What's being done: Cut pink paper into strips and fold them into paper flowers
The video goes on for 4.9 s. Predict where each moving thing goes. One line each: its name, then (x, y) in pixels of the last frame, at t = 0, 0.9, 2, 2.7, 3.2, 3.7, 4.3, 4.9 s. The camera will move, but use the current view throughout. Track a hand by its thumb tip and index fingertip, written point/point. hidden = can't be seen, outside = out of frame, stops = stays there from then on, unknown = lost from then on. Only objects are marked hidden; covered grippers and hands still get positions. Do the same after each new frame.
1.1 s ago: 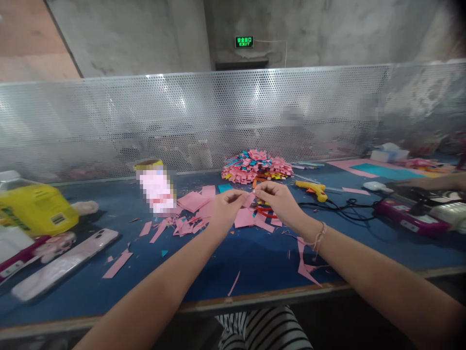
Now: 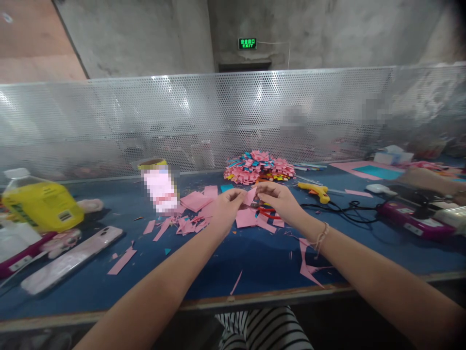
left hand: (248, 194)/(249, 196) (249, 198)/(253, 195) (257, 198)/(255, 197) (255, 197)/(254, 189) (254, 196)/(254, 188) (254, 197)/(255, 191) (251, 195)/(252, 193) (254, 201)/(251, 197)

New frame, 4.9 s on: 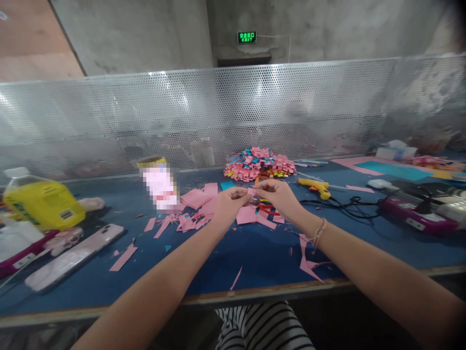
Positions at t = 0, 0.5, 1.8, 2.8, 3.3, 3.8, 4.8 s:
small folded pink paper: (251, 192) (251, 198) (249, 189) (252, 193) (245, 193) (241, 191) (233, 184)
red and yellow scissors: (267, 207) (267, 207) (267, 207) (267, 207) (264, 204) (264, 202) (256, 200)
left hand: (253, 197)/(251, 193) (252, 195)/(251, 196) (249, 189)/(248, 192) (254, 195)/(253, 196) (248, 193)/(245, 196) (243, 189)/(241, 190) (235, 181)/(236, 188)
right hand: (254, 192)/(254, 190) (254, 196)/(253, 196) (257, 191)/(253, 185) (254, 194)/(254, 196) (261, 197)/(262, 199) (268, 209)/(269, 205) (250, 205)/(254, 206)

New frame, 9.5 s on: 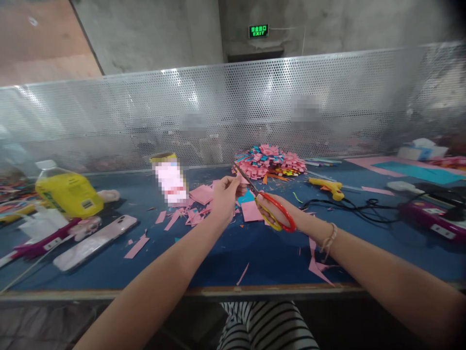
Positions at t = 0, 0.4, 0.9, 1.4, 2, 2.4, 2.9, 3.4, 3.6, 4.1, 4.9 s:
small folded pink paper: (242, 181) (242, 180) (245, 181) (246, 182) (258, 196) (258, 193) (256, 193) (258, 195) (256, 194) (256, 195) (257, 190)
red and yellow scissors: (263, 198) (262, 198) (264, 197) (266, 193) (273, 207) stops
left hand: (242, 178)/(240, 184) (241, 177)/(240, 183) (245, 179)/(243, 185) (246, 179)/(244, 186) (262, 194)/(259, 198) (259, 200)/(256, 192) (257, 192)/(256, 193) (260, 192)/(256, 194) (256, 191)/(254, 193) stops
right hand: (256, 196)/(262, 207) (256, 198)/(261, 206) (259, 193)/(262, 208) (259, 191)/(265, 201) (264, 192)/(259, 188) (264, 192)/(260, 192) (265, 191)/(258, 192) (264, 192)/(260, 194) (262, 194)/(257, 194) (265, 194)/(258, 195) (264, 188)/(261, 189)

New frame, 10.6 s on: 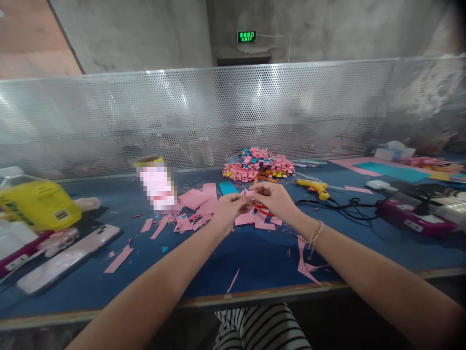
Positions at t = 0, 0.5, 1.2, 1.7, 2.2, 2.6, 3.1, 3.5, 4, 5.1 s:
small folded pink paper: (250, 195) (251, 198) (245, 195) (234, 185) (234, 186) (235, 186) (237, 184) (242, 191) (248, 196) (250, 199)
red and yellow scissors: (263, 209) (263, 209) (263, 204) (259, 197) (258, 200) (257, 200) (261, 199) (264, 206) (264, 212) (264, 212)
left hand: (253, 198)/(251, 201) (253, 200)/(253, 204) (247, 195)/(245, 198) (235, 185)/(232, 188) (235, 184)/(232, 188) (235, 185)/(234, 188) (237, 183)/(235, 188) (244, 191)/(243, 192) (251, 199)/(247, 198) (254, 203)/(251, 201)
right hand: (252, 196)/(249, 191) (254, 195)/(253, 199) (263, 209)/(268, 205) (254, 199)/(259, 204) (252, 204)/(255, 208) (250, 202)/(255, 207) (250, 201)/(260, 203) (261, 201)/(261, 195) (252, 201)/(250, 196) (251, 200)/(250, 200)

